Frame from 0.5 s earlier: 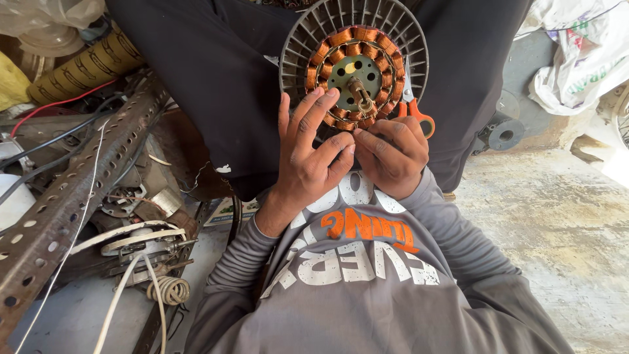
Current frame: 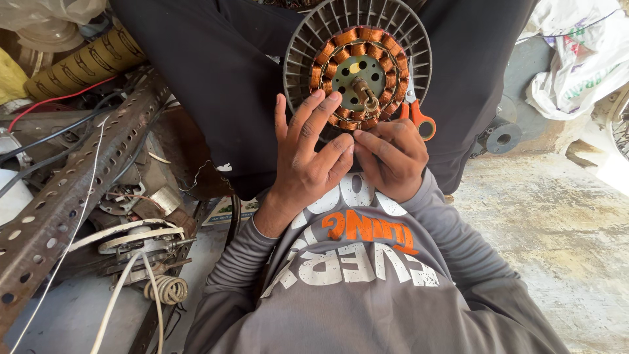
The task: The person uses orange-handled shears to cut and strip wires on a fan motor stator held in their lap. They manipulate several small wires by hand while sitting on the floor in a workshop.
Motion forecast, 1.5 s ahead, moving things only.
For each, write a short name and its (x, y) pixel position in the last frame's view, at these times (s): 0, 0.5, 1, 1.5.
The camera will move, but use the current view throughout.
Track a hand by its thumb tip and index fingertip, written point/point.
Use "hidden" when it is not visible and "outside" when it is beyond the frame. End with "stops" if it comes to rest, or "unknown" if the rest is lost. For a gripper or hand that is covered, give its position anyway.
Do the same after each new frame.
fan motor stator with copper coils on round grille housing: (359, 79) (352, 82) (352, 82) (347, 93)
left hand: (352, 143)/(347, 142) (325, 128)/(315, 106) (274, 70)/(271, 41) (311, 41)/(323, 20)
right hand: (356, 142)/(360, 131) (385, 131)/(398, 132) (437, 95)/(443, 72) (415, 96)/(423, 65)

